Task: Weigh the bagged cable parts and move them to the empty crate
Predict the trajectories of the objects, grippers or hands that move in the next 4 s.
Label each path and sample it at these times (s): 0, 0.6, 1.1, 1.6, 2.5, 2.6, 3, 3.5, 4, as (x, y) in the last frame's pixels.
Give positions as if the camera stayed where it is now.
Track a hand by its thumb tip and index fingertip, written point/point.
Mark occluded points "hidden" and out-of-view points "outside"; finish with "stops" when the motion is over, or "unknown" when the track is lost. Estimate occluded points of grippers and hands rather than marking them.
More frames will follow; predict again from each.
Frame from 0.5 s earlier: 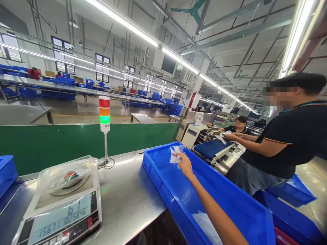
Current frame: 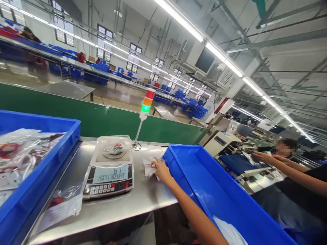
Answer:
clear bag of cable parts: (115, 148) (115, 148) (118, 149) (14, 143) hidden hidden hidden hidden hidden
clear bag of cable parts: (152, 166) (157, 166) (165, 160) (115, 150) (115, 148) (115, 148) (117, 148) (6, 157) hidden
clear bag of cable parts: (151, 169) (148, 176) (148, 176) (148, 176) (159, 176) (161, 176) (155, 162) (122, 149) (116, 148)
right hand: (157, 173)/(151, 164) (162, 174)/(160, 169) (168, 159)/(166, 159) (127, 148)/(122, 146) (164, 180)/(164, 178) (166, 180)/(165, 178) (160, 167)/(159, 163) (138, 150)/(135, 146) (160, 175)/(158, 172)

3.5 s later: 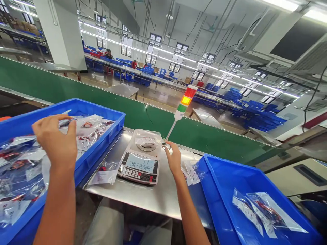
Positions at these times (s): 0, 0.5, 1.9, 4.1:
clear bag of cable parts: (187, 171) (184, 173) (147, 141) hidden
clear bag of cable parts: (195, 173) (195, 173) (193, 171) (146, 139)
left hand: (76, 119)/(78, 119) (138, 143)/(139, 143) (111, 135)/(113, 133) unknown
right hand: (167, 148)/(164, 143) (186, 182)/(185, 178) (187, 174)/(187, 171) (248, 224)/(255, 211)

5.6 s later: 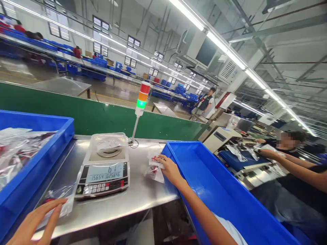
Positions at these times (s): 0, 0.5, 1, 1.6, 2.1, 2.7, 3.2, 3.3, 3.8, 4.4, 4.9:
clear bag of cable parts: (109, 144) (109, 144) (112, 144) (20, 144) hidden hidden hidden hidden hidden hidden hidden
clear bag of cable parts: (156, 162) (156, 163) (151, 143) (109, 147) (109, 147) (113, 149) (113, 144) (108, 146) (59, 133) outside outside
clear bag of cable parts: (155, 168) (146, 178) (146, 178) (146, 178) (157, 168) (161, 169) (140, 143) (140, 142) (106, 145) (106, 147) (110, 146)
clear bag of cable parts: (155, 174) (145, 178) (145, 178) (145, 178) (145, 178) (145, 178) (145, 178) (145, 178) (145, 178) (147, 180) (160, 179)
right hand: (162, 167)/(153, 159) (158, 170)/(155, 162) (154, 148)/(151, 141) (141, 158)/(139, 152) (158, 172)/(158, 166) (165, 172)/(165, 170) (147, 149)/(147, 146) (147, 149)/(147, 146) (125, 140)/(119, 140) (148, 191)/(146, 175) (159, 180)/(162, 173)

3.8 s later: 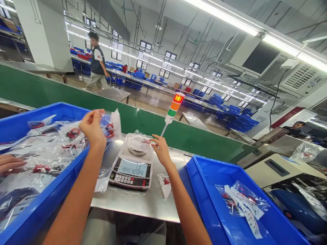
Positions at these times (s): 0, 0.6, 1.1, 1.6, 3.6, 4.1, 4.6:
clear bag of cable parts: (111, 127) (64, 153) (64, 153) (64, 153) hidden hidden hidden
clear bag of cable parts: (165, 184) (167, 188) (181, 193) (182, 187) (139, 144) stops
clear bag of cable parts: hidden hidden hidden hidden (221, 180) (224, 187) (176, 168)
clear bag of cable parts: hidden hidden hidden hidden (223, 181) (225, 189) (176, 174)
clear bag of cable parts: hidden hidden hidden hidden (224, 178) (227, 184) (176, 163)
clear bag of cable parts: hidden hidden hidden hidden (226, 183) (227, 191) (179, 174)
left hand: (99, 111)/(102, 111) (127, 139)/(130, 136) (137, 146)/(141, 144) (139, 145)/(141, 146) unknown
right hand: (153, 143)/(148, 141) (166, 200)/(166, 183) (180, 193)/(184, 188) (181, 188)/(183, 183) (217, 179)/(225, 176) (229, 197)/(224, 190) (180, 180)/(175, 172)

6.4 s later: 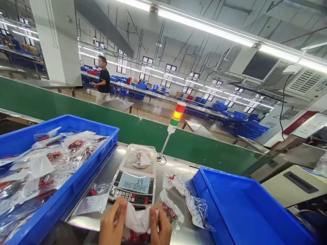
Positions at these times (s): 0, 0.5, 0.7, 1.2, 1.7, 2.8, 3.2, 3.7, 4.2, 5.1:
clear bag of cable parts: (137, 225) outside outside (144, 240) (144, 233) (178, 191) (140, 154) (137, 157) (139, 158) (75, 153)
clear bag of cable parts: (140, 159) (140, 159) (140, 159) (140, 159) (140, 159) (142, 159) (111, 135) hidden hidden hidden
clear bag of cable parts: (171, 209) (171, 209) (171, 209) (171, 209) (171, 209) (171, 209) (171, 209) (170, 210) (174, 207) (141, 157)
left hand: (127, 204)/(127, 204) (131, 217)/(129, 233) (132, 215)/(132, 227) (136, 211)/(126, 231) (131, 207)/(124, 216) (146, 165)/(149, 160) (94, 128)/(96, 129) (106, 165)/(108, 164) (133, 167)/(137, 160) (75, 158)/(77, 151)
right hand: (152, 212)/(145, 221) (165, 233)/(159, 236) (166, 229)/(158, 235) (156, 227)/(152, 236) (154, 244)/(154, 240) (186, 190)/(184, 191) (151, 151)/(146, 151) (175, 226)/(172, 205) (180, 215)/(179, 206) (169, 175)/(171, 168)

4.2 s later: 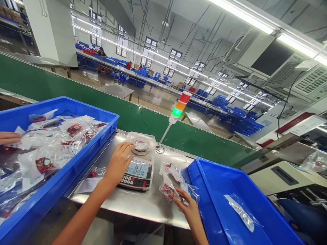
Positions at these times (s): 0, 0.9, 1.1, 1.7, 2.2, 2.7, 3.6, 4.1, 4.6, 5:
clear bag of cable parts: (139, 146) (73, 136) hidden hidden hidden hidden hidden hidden hidden hidden
clear bag of cable parts: (169, 191) (141, 144) (141, 144) (141, 144) (145, 143) (93, 125) hidden hidden hidden hidden
clear bag of cable parts: hidden (187, 200) (187, 200) (187, 170) (183, 149) (143, 141) (145, 139) (141, 139) (144, 125) (134, 136)
clear bag of cable parts: (171, 171) (171, 171) (171, 171) (171, 171) (171, 171) (171, 171) (167, 169) (165, 175) (174, 155) (145, 148)
left hand: (132, 154)/(137, 147) (74, 141)/(76, 134) (106, 156)/(108, 152) (132, 151)/(136, 151) (141, 141)/(144, 144) (80, 116)/(79, 114) (135, 136)/(137, 136) (137, 125)/(136, 126) (139, 116)/(141, 116) (121, 123)/(118, 123)
right hand: (174, 197)/(173, 189) (166, 163)/(168, 157) (176, 177)/(173, 167) (188, 165)/(185, 170) (186, 151)/(184, 148) (150, 135)/(150, 131) (169, 174)/(165, 164) (168, 185)/(165, 173) (181, 158)/(175, 156) (153, 147)/(149, 146)

